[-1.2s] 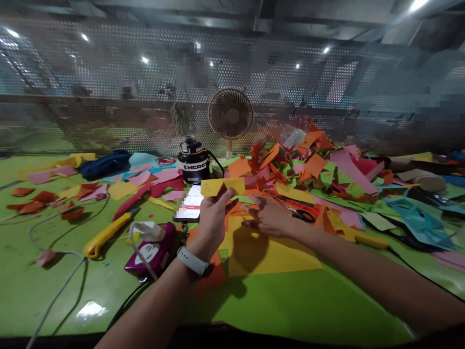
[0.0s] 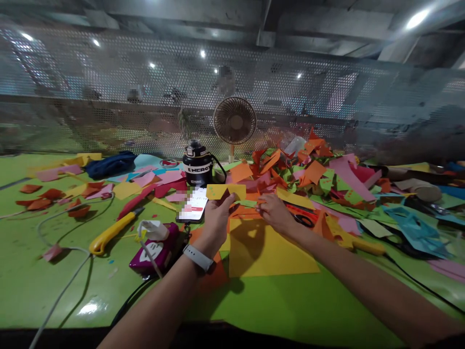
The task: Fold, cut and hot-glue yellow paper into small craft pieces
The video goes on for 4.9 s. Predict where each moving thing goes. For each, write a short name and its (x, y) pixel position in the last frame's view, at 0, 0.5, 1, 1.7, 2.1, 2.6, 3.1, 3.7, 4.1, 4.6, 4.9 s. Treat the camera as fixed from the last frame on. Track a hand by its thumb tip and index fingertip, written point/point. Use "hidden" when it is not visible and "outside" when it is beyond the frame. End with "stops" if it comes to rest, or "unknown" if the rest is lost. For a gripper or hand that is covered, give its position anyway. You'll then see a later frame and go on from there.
small yellow paper strip: (227, 191) (228, 191) (234, 197) (257, 214) stops
left hand: (238, 194)/(234, 192) (241, 195)/(237, 194) (248, 201)/(244, 203) (271, 219)/(265, 219) stops
right hand: (256, 210)/(252, 209) (241, 230)/(240, 215) (276, 196)/(261, 195) (282, 200)/(262, 203) (279, 208)/(260, 205) (271, 214)/(259, 204) (270, 213)/(262, 210) (271, 213)/(263, 207) stops

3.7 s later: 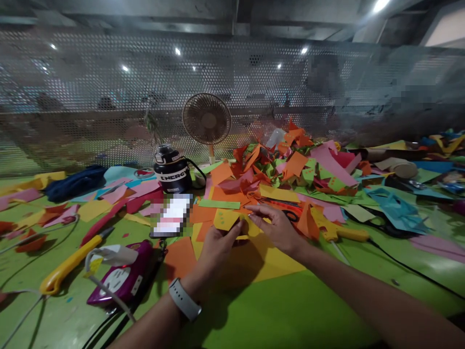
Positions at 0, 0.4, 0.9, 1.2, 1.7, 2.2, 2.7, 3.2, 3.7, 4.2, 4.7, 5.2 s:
left hand: (247, 223)/(245, 220) (248, 224)/(247, 221) (247, 223)/(244, 221) (247, 223)/(245, 221) (246, 223)/(246, 221) (245, 223)/(245, 221) (246, 223)/(246, 220) (246, 222)/(245, 220) (245, 222)/(246, 220) (245, 222)/(245, 220) (248, 224)/(247, 222) (254, 230)/(254, 229)
right hand: (250, 215)/(243, 209) (251, 215)/(244, 209) (251, 216)/(243, 207) (251, 216)/(243, 209) (249, 217)/(248, 214) (249, 219)/(247, 215) (249, 219)/(246, 216) (249, 220)/(246, 216) (248, 219)/(246, 214) (248, 220)/(246, 216) (250, 216)/(251, 215) (245, 218)/(252, 222)

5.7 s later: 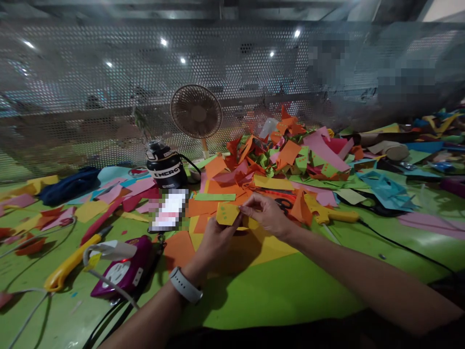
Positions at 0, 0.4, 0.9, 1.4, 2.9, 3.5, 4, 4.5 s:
small yellow paper strip: (235, 214) (231, 209) (235, 200) (219, 200) (212, 196) (217, 196) stops
yellow hot glue gun: (321, 211) (321, 211) (321, 211) (321, 211) hidden (260, 200) stops
left hand: (248, 217)/(246, 216) (243, 212)/(240, 211) (233, 206)/(237, 205) (228, 204)/(223, 203) (225, 203)/(219, 201) (229, 204)/(224, 201) stops
right hand: (237, 210)/(245, 210) (244, 199)/(246, 205) (247, 196)/(249, 201) (312, 146)/(310, 144) unknown

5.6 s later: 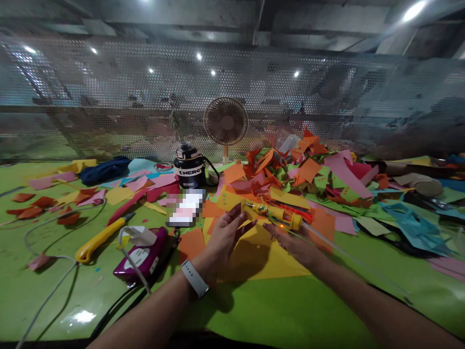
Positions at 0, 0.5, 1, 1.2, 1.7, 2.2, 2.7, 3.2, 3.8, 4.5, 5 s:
small yellow paper strip: (237, 203) (237, 202) (239, 203) (228, 198) (221, 197) (219, 197) (218, 197) (209, 193) (192, 189) (209, 194) (221, 201)
yellow hot glue gun: (278, 214) (275, 217) (273, 221) (277, 228) (335, 231) (330, 237) stops
left hand: (249, 214)/(245, 207) (249, 212)/(245, 206) (250, 217)/(246, 212) (242, 208)/(236, 201) (235, 205)/(231, 200) (231, 203)/(226, 201) (229, 204)/(224, 201) (220, 198)/(213, 196) (207, 192)/(197, 192) (221, 199)/(215, 198) (231, 207)/(225, 205)

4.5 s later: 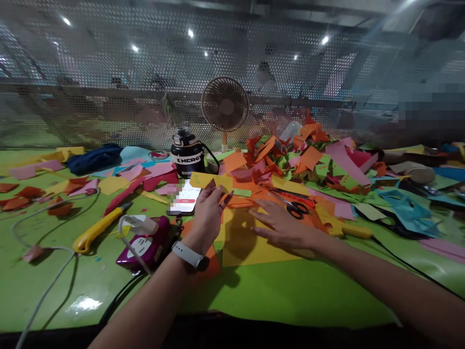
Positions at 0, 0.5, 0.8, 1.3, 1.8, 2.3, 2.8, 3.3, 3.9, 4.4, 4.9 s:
small yellow paper strip: (211, 181) (225, 189) (240, 198) (243, 198) (244, 199) (244, 200) (246, 197) (244, 198) (253, 198) (260, 204) (257, 200)
left hand: (225, 186)/(218, 185) (234, 195)/(229, 193) (248, 207)/(245, 200) (258, 207)/(251, 201) (259, 208)/(252, 201) (257, 209)/(253, 199) (258, 207)/(252, 202) (261, 205)/(258, 206) (269, 214)/(262, 206) (277, 219)/(269, 214) (270, 211)/(263, 212)
right hand: (253, 232)/(249, 211) (270, 201)/(254, 197) (268, 207)/(255, 195) (260, 222)/(253, 197) unknown

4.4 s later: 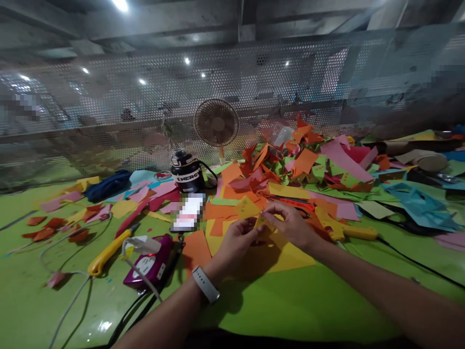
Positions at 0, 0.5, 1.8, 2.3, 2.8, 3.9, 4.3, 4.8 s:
small yellow paper strip: (254, 213) (250, 210) (237, 202) stops
yellow hot glue gun: (336, 228) (336, 228) hidden (279, 209) stops
left hand: (269, 227)/(264, 223) (262, 220)/(258, 222) (249, 211)/(244, 212) (251, 211)/(246, 211) stops
right hand: (262, 212)/(264, 217) (324, 164)/(316, 166) unknown

